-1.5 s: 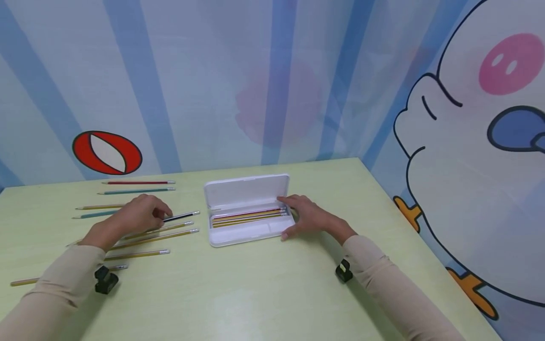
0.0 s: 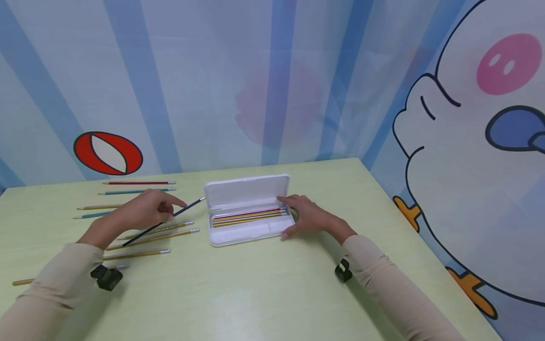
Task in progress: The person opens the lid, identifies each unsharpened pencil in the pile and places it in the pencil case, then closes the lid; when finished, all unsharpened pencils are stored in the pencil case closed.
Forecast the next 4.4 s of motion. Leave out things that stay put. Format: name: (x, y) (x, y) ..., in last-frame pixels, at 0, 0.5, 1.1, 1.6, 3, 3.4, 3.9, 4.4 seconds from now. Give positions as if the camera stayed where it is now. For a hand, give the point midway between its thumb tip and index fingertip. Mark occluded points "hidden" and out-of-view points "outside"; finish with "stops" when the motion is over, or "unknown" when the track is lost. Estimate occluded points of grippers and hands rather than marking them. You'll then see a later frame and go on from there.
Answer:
dark navy pencil: (164, 222) (153, 226) (175, 229) (206, 225) (250, 217) stops
left hand: (187, 210) (180, 214) (197, 220) (222, 217) (262, 210) (261, 210) (257, 208) (247, 212)

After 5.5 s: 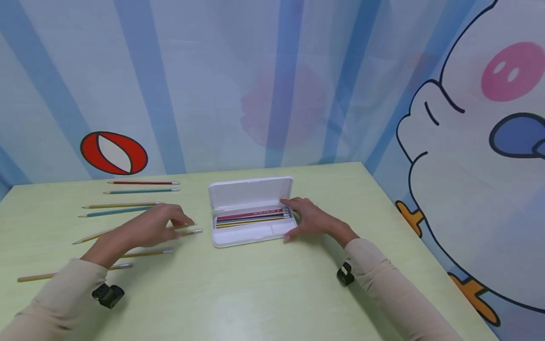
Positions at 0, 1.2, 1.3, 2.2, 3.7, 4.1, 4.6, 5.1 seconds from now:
yellow unsharpened pencil: (157, 239) (157, 239) (157, 239) (157, 242) (159, 237) (162, 233) (173, 231) (205, 225)
left hand: (194, 226) (178, 234) (179, 233) (181, 234) (182, 228) (185, 224) (196, 223) (220, 219)

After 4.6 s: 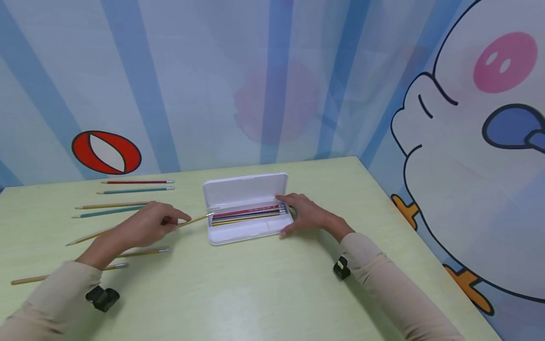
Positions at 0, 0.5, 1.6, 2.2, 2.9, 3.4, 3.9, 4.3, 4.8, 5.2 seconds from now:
yellow unsharpened pencil: (169, 230) (201, 223) (244, 216) stops
left hand: (191, 221) (216, 217) (254, 211) (258, 210) (256, 209) (239, 214) (201, 223) (178, 235) (145, 248) (117, 259)

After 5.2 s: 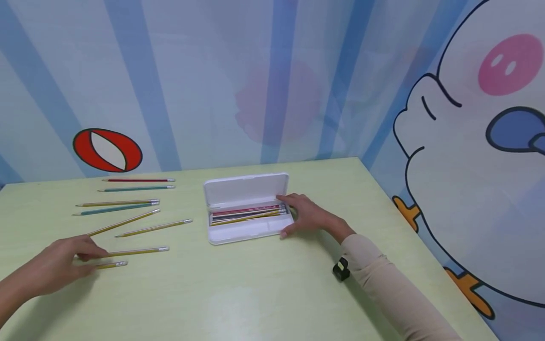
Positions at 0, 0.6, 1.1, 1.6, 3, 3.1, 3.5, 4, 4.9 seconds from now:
yellow unsharpened pencil: (70, 272) (69, 271) (68, 275) (69, 277) (84, 271) (86, 270) (104, 262) (150, 243) (222, 221)
left hand: (117, 257) (106, 261) (106, 264) (107, 266) (120, 258) (123, 256) (141, 250) (181, 233) (239, 212)

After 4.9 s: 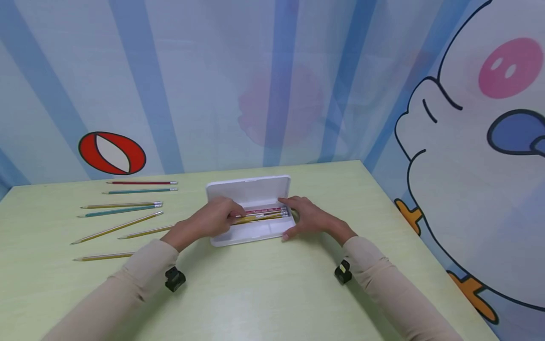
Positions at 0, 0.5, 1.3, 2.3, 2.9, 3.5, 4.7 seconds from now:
yellow unsharpened pencil: (224, 223) (241, 220) (248, 219) (250, 221) (250, 221) (250, 221) hidden
left hand: (241, 214) (257, 211) (267, 211) (262, 205) (242, 178) (245, 188) (248, 219)

